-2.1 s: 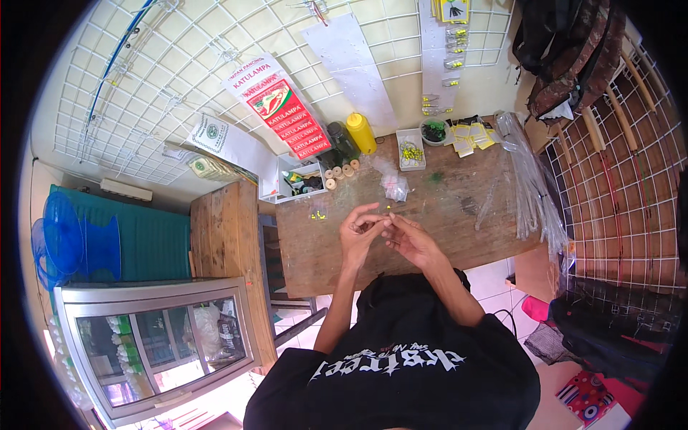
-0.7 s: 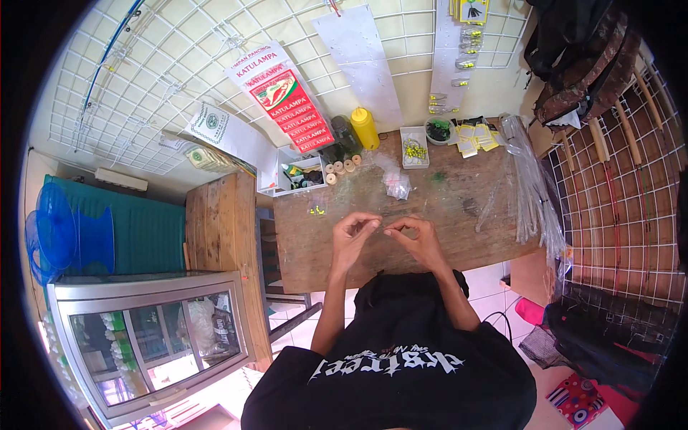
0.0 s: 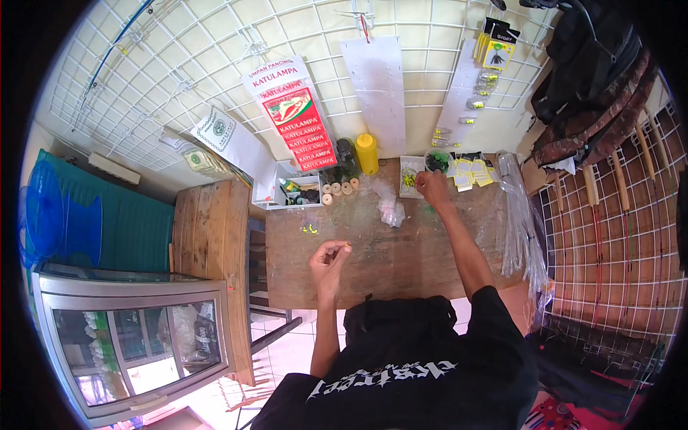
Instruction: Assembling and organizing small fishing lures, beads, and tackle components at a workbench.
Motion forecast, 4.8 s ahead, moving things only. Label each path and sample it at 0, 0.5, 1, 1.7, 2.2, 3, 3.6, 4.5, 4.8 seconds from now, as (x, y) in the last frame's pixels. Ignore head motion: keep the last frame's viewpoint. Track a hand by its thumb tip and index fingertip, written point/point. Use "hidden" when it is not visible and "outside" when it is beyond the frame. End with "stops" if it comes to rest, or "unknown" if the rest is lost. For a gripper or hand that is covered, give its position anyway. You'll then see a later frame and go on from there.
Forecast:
thin fishing line rig with yellow bead: (348, 248) (333, 249) (346, 240) (362, 227) (373, 233) (369, 232) (366, 231) (375, 233) (371, 236)
small yellow bead: hidden hidden hidden (394, 209) (377, 233) (373, 232) (368, 230) hidden hidden
left hand: (346, 248)/(343, 244) (333, 251)/(329, 247) (343, 245)/(341, 239) (360, 234)/(361, 224) (373, 239)/(373, 228) (373, 239)/(371, 223) (368, 239)/(367, 226) (357, 233)/(353, 216) (372, 240)/(371, 229)
right hand: (417, 184)/(418, 183) (418, 184)/(417, 182) (423, 182)/(425, 176) (402, 214)/(397, 209) (385, 234)/(383, 227) (379, 235)/(376, 230) (380, 242)/(379, 237) (385, 228)/(384, 222) (382, 231)/(379, 225)

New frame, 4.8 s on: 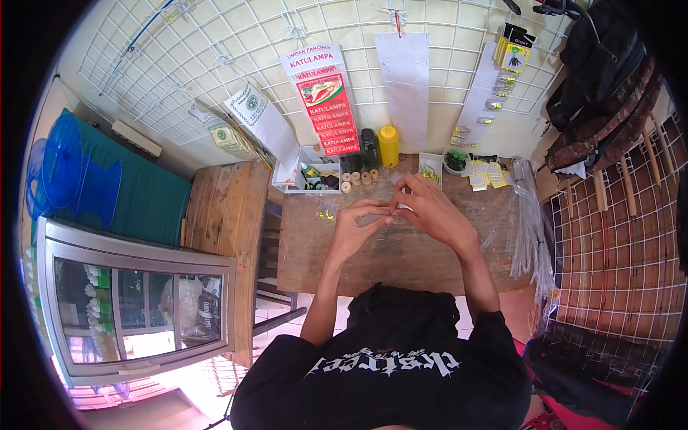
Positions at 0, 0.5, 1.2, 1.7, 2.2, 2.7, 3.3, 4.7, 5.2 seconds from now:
thin fishing line rig with yellow bead: (390, 218) (394, 222) (389, 222) (387, 222) (383, 217) (382, 215) (384, 220) (364, 201) (373, 207)
small yellow bead: hidden (395, 228) hidden hidden (382, 224) (383, 220) (387, 225) (364, 199) (370, 210)
left hand: (391, 223)/(390, 213) (392, 221)/(392, 216) (389, 218)/(389, 216) (385, 215)/(386, 211) (380, 209)/(384, 205) (380, 207)/(383, 202) (380, 206)/(382, 202) (364, 210)/(364, 206) (368, 211)/(367, 207)
right hand: (401, 214)/(399, 207) (403, 216)/(400, 207) (393, 225)/(393, 218) (391, 226)/(389, 221) (398, 219)/(394, 217) (396, 216)/(385, 218) (396, 218)/(381, 217) (418, 212)/(415, 206) (429, 179)/(431, 177)

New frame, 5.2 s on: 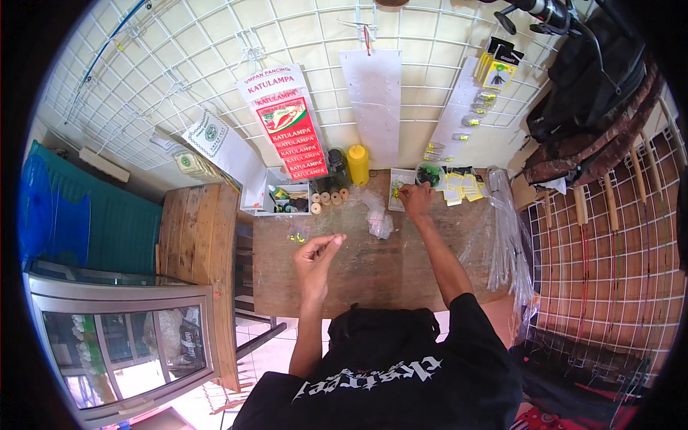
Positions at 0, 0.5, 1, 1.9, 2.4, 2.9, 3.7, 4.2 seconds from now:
thin fishing line rig with yellow bead: (343, 238) (344, 248) (346, 248) (359, 243) (357, 245) (359, 247) (363, 246) (345, 240)
small yellow bead: hidden hidden (404, 184) (375, 226) (371, 233) (364, 246) (366, 246) hidden
left hand: (338, 242)/(337, 237) (341, 245)/(341, 241) (344, 244)/(345, 240) (355, 244)/(355, 238) (357, 244)/(356, 238) (356, 245)/(356, 238) (360, 245)/(358, 236) (344, 237)/(339, 228)
right hand: (401, 194)/(403, 191) (398, 194)/(400, 193) (404, 186)/(405, 183) (379, 231)/(375, 221) (374, 238)/(374, 229) (371, 248)/(374, 238) (373, 250)/(375, 241) (382, 248)/(382, 240)

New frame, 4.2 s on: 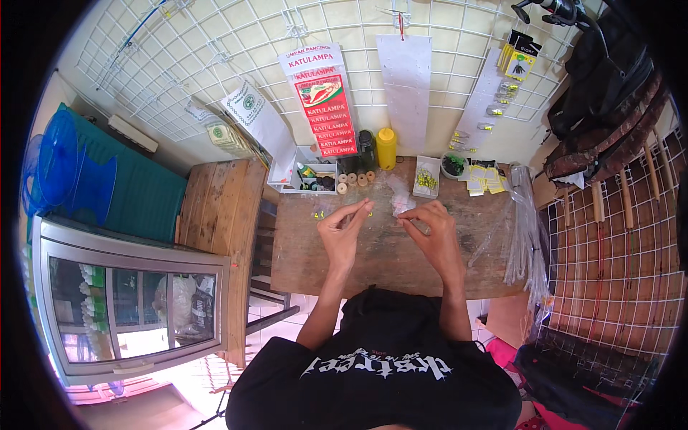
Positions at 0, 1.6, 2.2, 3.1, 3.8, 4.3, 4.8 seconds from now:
thin fishing line rig with yellow bead: (371, 212) (392, 223) (388, 221) (390, 218) (392, 223) (392, 221) (392, 217)
left hand: (369, 209)/(365, 201) (390, 220)/(391, 213) (386, 217)/(387, 214) (382, 215)/(382, 211) (389, 228)/(388, 216) (388, 225)/(386, 219) (386, 220)/(385, 219)
right hand: (406, 223)/(407, 215) (401, 217)/(403, 208) (395, 222)/(392, 215) (397, 224)/(395, 220) (401, 226)/(401, 219) (401, 224)/(401, 217) (402, 216)/(402, 210)

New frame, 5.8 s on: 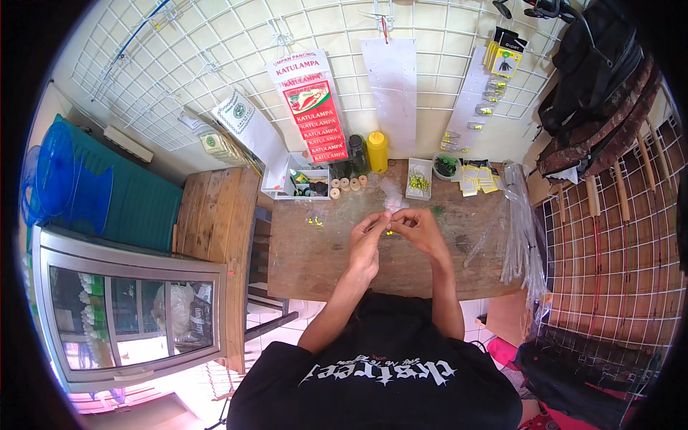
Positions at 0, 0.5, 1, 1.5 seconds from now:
thin fishing line rig with yellow bead: (389, 229) (387, 226) (383, 218) (382, 210)
left hand: (387, 214)/(388, 215) (385, 214)/(387, 216) (381, 211)/(382, 212) (373, 208)/(375, 207)

